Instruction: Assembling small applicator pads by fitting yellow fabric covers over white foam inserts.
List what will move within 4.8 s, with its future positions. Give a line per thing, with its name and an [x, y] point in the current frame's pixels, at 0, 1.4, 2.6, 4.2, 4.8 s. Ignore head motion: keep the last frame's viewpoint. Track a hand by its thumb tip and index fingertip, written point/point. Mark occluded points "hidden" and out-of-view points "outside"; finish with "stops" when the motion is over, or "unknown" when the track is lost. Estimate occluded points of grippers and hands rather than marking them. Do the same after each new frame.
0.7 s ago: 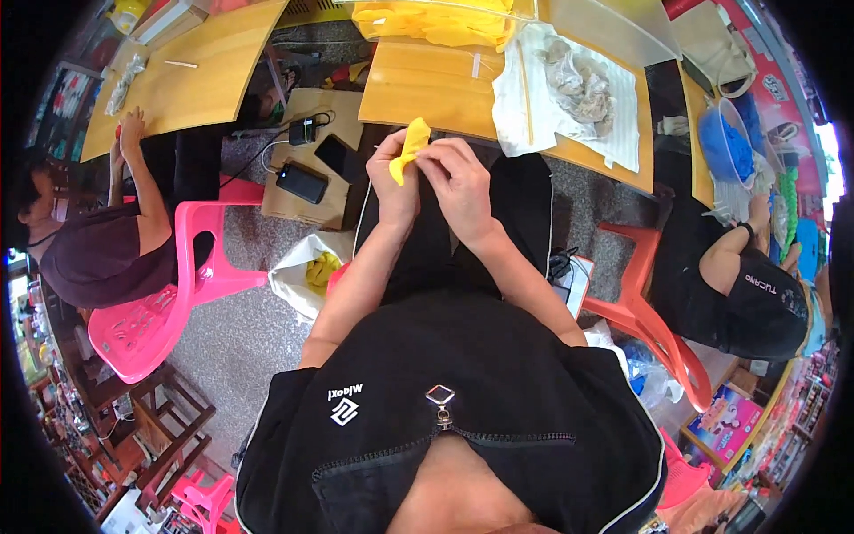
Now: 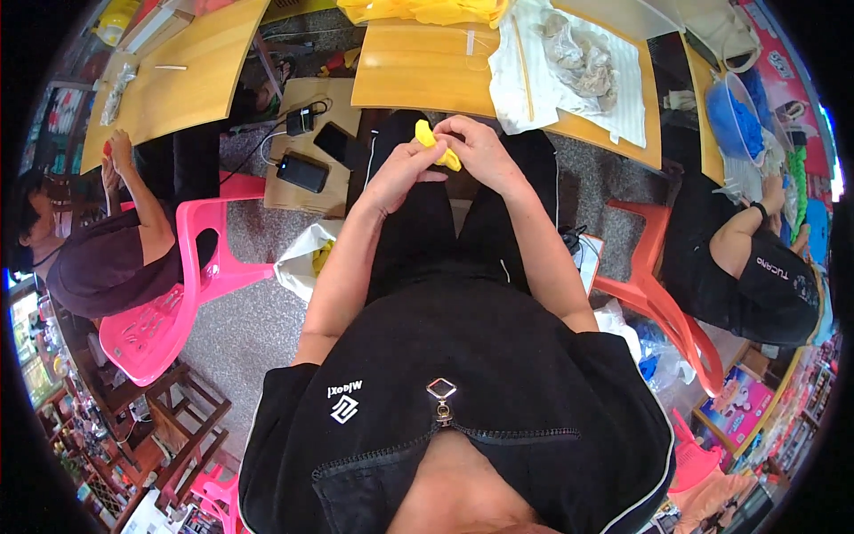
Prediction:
yellow fabric cover: [436, 146] [433, 134] [419, 145] [414, 132] [409, 136]
thin wooden stick: [523, 69] [523, 69] [523, 69] [449, 165] [431, 165]
left hand: [438, 139]/[452, 147] [422, 132]/[430, 128] [408, 133]/[416, 139] [397, 115]/[415, 117] [389, 115]/[406, 111]
right hand: [439, 137]/[436, 134] [457, 146]/[448, 161] [499, 107]/[504, 107] [470, 175]/[460, 176] [443, 166]/[437, 184]

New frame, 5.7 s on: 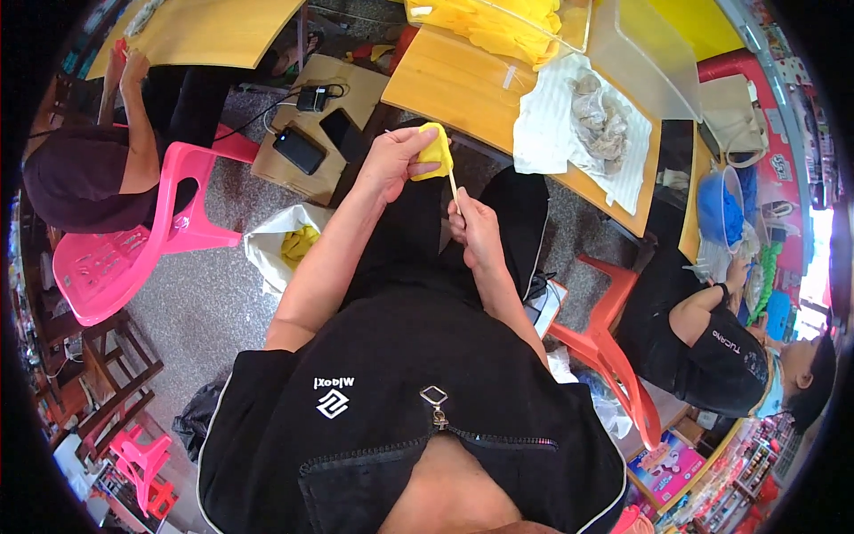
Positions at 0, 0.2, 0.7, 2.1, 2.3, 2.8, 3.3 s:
yellow fabric cover: [434, 151] [435, 153] [434, 148] [462, 142] [458, 138] [444, 146] [439, 154]
thin wooden stick: [452, 183] [452, 185] [457, 182] [471, 179] [471, 183] [468, 177] [460, 182]
left hand: [428, 128]/[437, 131] [436, 130]/[443, 135] [435, 123]/[446, 131] [430, 130]/[433, 129] [436, 148]/[436, 143] [423, 149]/[426, 130] [431, 126]/[439, 126]
right hand: [461, 191]/[453, 212] [459, 195]/[449, 211] [467, 192]/[457, 210] [482, 192]/[483, 193] [476, 199]/[468, 204] [472, 190]/[458, 193] [465, 194]/[453, 198]

